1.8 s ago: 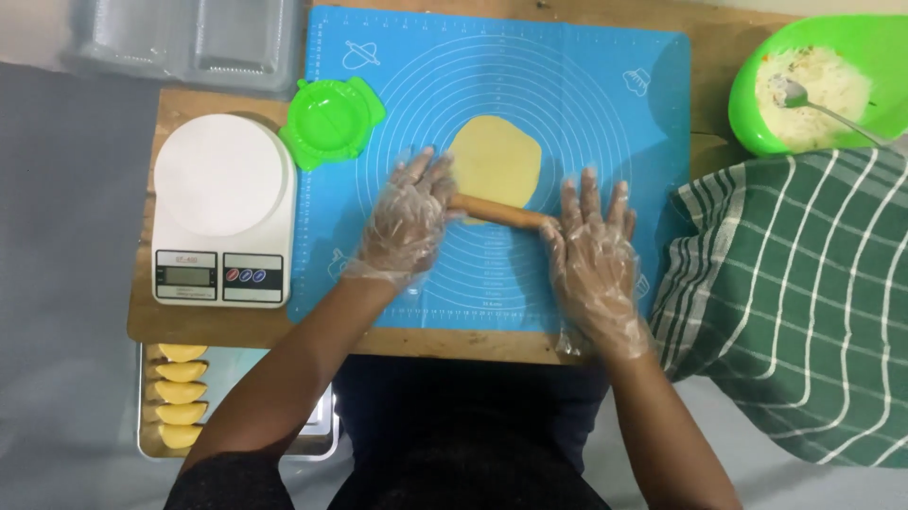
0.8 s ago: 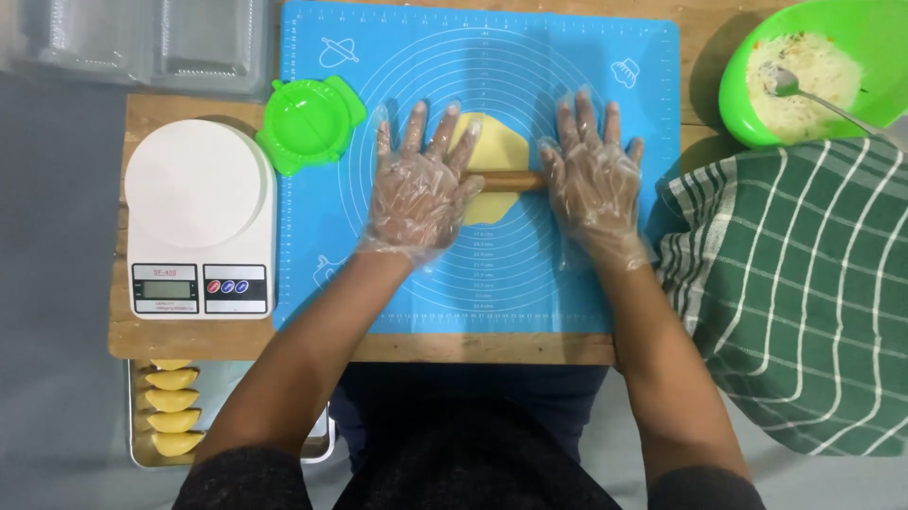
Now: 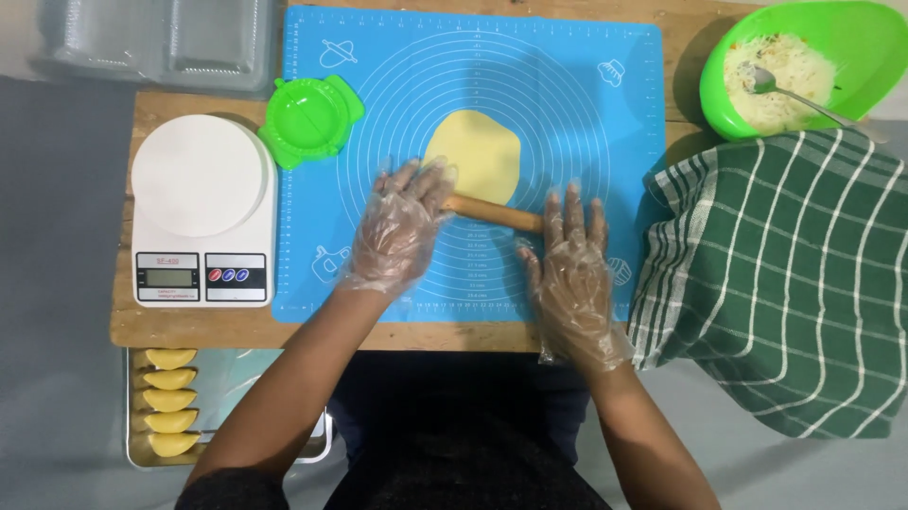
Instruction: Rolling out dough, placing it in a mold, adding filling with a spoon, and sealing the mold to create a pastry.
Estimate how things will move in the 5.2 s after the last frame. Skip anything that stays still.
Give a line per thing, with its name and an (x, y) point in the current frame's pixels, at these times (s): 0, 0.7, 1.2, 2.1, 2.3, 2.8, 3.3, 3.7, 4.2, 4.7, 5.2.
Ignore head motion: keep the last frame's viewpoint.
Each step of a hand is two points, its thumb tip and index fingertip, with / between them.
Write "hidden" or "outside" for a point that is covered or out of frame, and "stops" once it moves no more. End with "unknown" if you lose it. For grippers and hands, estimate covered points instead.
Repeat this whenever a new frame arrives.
wooden rolling pin: (494, 214) (461, 146) (452, 125) (477, 198) (481, 207) (481, 208) (491, 144) (490, 121) (492, 128) (496, 177) (481, 215)
left hand: (450, 217)/(449, 186) (415, 102)/(389, 49) (408, 64)/(386, 19) (437, 227)/(439, 178) (435, 232)/(437, 190) (440, 216)/(425, 186) (459, 95)/(450, 49) (457, 72)/(445, 24) (470, 77)/(451, 18) (466, 172)/(457, 118) (437, 217)/(429, 190)
right hand: (519, 249)/(550, 195) (495, 89)/(521, 39) (480, 51)/(511, 3) (509, 212)/(529, 157) (511, 237)/(535, 180) (522, 243)/(538, 194) (532, 106)/(562, 62) (520, 58)/(543, 10) (526, 77)/(553, 19) (524, 191)/(555, 139) (515, 254)/(538, 206)

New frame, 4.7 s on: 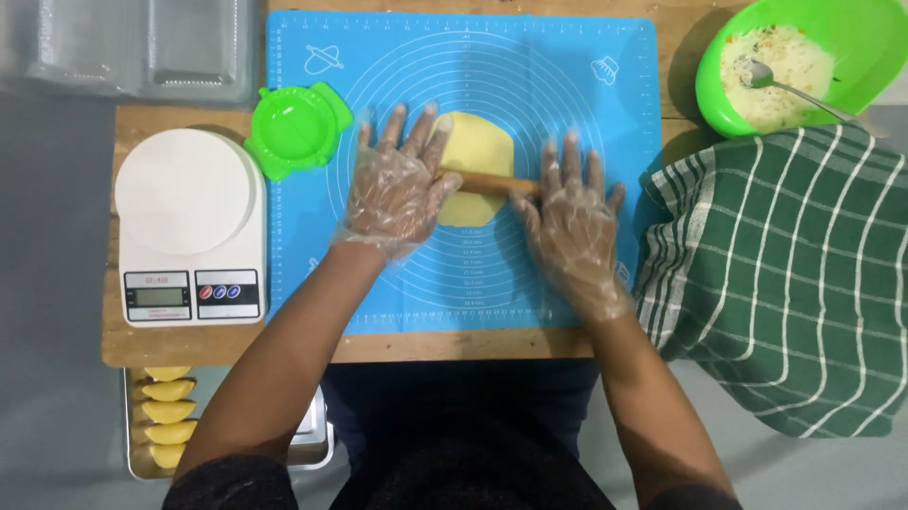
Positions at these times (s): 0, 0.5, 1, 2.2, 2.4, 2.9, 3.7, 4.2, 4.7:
wooden rolling pin: (490, 184) (476, 222) (464, 191) (467, 230) (476, 210) (488, 201) (471, 202) (441, 141) (472, 192)
left hand: (459, 180)/(448, 124) (430, 225)/(421, 197) (424, 171)/(411, 113) (426, 228)/(419, 189) (443, 202)/(437, 151) (456, 183)/(458, 124) (429, 218)/(403, 190) (396, 117)/(381, 61) (442, 232)/(443, 182)
right hand: (519, 197)/(549, 143) (511, 263)/(533, 213) (507, 169)/(506, 120) (502, 282)/(521, 228) (518, 257)/(539, 204) (525, 222)/(560, 170) (513, 242)/(542, 186) (466, 86)/(492, 27) (505, 212)/(526, 147)

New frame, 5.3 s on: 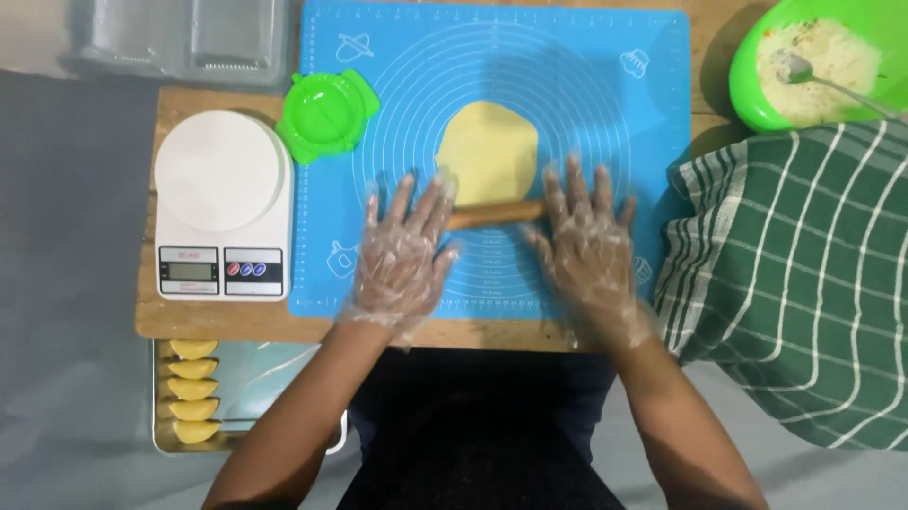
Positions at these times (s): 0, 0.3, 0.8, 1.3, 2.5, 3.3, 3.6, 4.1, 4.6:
wooden rolling pin: (494, 214) (492, 222) (609, 160) (649, 144) stops
flat yellow dough round: (488, 159) (488, 159) (488, 159) (490, 164) (495, 170) (505, 147) (493, 156) stops
left hand: (459, 243)/(451, 184) (451, 247)/(450, 190) (476, 106)/(476, 78) (494, 111)/(491, 102) (498, 114)/(496, 119) (461, 133)/(467, 128) (446, 149)/(437, 144) (456, 190)/(464, 162) (474, 206)/(469, 177)
right hand: (527, 230)/(548, 171) (551, 235)/(537, 198) (640, 230)/(615, 185) (634, 194)/(657, 168) (522, 174)/(529, 161) (511, 184)/(513, 179) (513, 214)/(513, 202) (491, 197)/(501, 172) (491, 173)/(502, 182)

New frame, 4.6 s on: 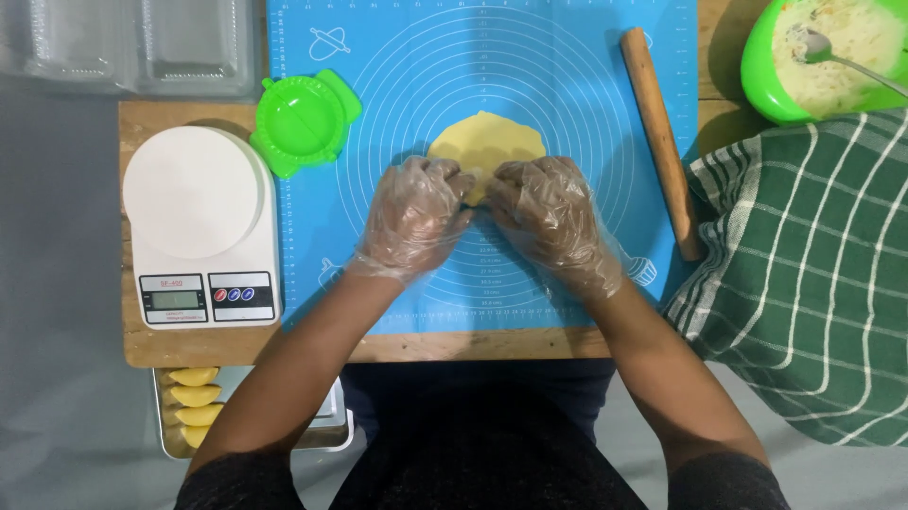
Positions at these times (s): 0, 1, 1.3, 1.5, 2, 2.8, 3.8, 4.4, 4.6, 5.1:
wooden rolling pin: (663, 144) (662, 138) (651, 144) (582, 155) (515, 158) (516, 202) (488, 152) (488, 192) (488, 205) (495, 215)
left hand: (470, 214)/(464, 185) (487, 254)/(483, 207) (433, 192)/(472, 155) (483, 217)/(477, 140) (487, 126)/(469, 61) (469, 210)/(479, 163) (443, 117)/(424, 57) (444, 203)/(447, 141) (440, 229)/(448, 169) (449, 232)/(455, 177)
right hand: (488, 186)/(500, 195) (643, 183)/(659, 150) (660, 196)/(671, 168) (613, 210)/(612, 171) (548, 164)/(567, 112) (533, 254)/(573, 191) (527, 98)/(552, 44) (533, 184)/(560, 128) (532, 213)/(556, 158) (541, 241)/(557, 198)

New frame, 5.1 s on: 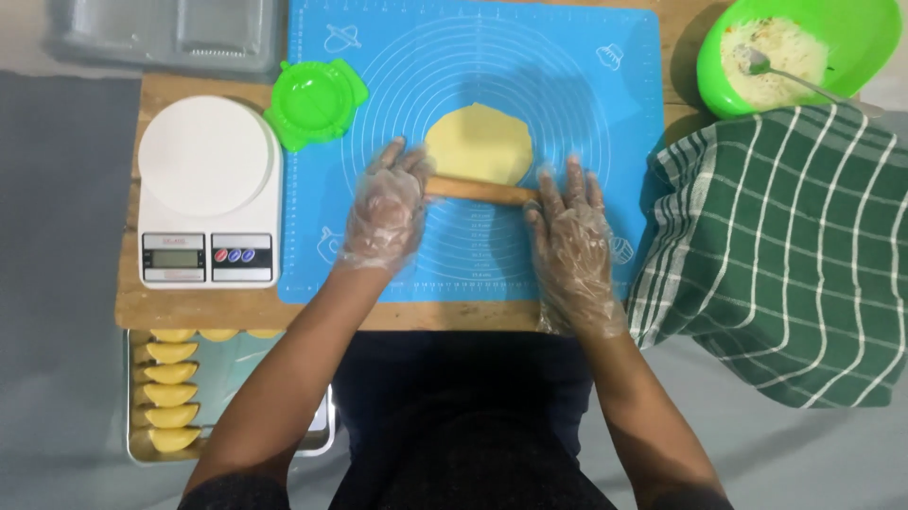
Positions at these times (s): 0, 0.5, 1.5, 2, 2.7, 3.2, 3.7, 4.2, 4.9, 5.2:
wooden rolling pin: (485, 191) (500, 142) (507, 189) (489, 174) (475, 117) (478, 107) (485, 134) (499, 134) (495, 109) (505, 137)
left hand: (444, 203)/(450, 154) (470, 111)/(452, 58) (460, 196)/(470, 150) (452, 200)/(441, 155) (434, 64)/(428, 17) (439, 53)/outside (450, 146)/(436, 120) (494, 120)/(472, 75) (484, 73)/(467, 20) (497, 129)/(478, 78)
right hand: (528, 205)/(542, 170) (545, 88)/(568, 52) (533, 209)/(564, 160) (539, 180)/(550, 142) (515, 75)/(539, 27) (514, 53)/(547, 8) (536, 101)/(555, 65) (541, 111)/(558, 73) (518, 56)/(541, 11) (533, 124)/(561, 80)

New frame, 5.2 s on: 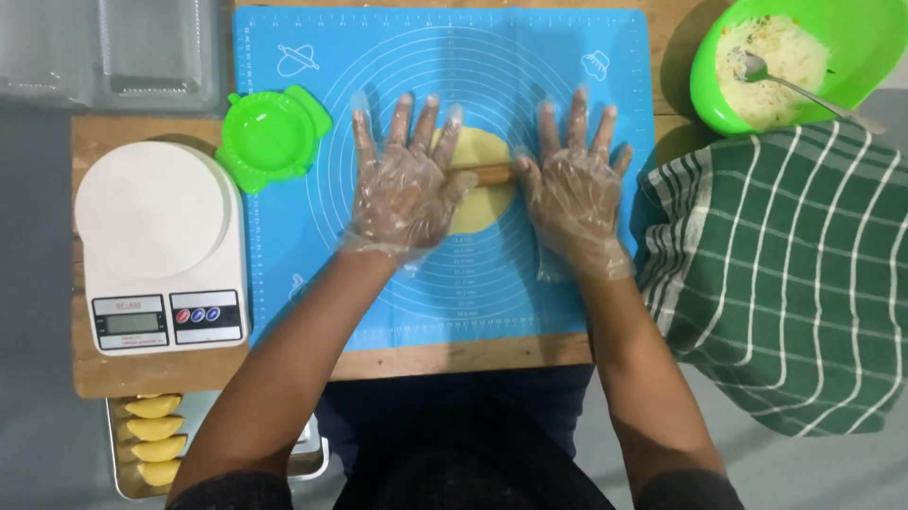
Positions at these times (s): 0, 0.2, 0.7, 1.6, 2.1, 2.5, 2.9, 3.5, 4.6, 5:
wooden rolling pin: (488, 174) (493, 197) (477, 209) (472, 189) (459, 212) (470, 236) (475, 170) (502, 203) (481, 193) (479, 201)
left hand: (479, 175)/(455, 111) (456, 221)/(453, 169) (436, 210)/(429, 187) (441, 121)/(444, 71) (417, 187)/(408, 126) (402, 245)/(400, 195) (431, 185)/(414, 150) (434, 237)/(430, 188) (431, 215)/(425, 151) (435, 211)/(388, 157)
right hand: (518, 156)/(547, 105) (521, 215)/(552, 160) (525, 209)/(545, 163) (521, 184)/(551, 138) (498, 232)/(522, 173) (500, 276)/(515, 218) (535, 162)/(544, 124) (533, 246)/(566, 188) (517, 223)/(551, 166) (524, 226)/(534, 178)

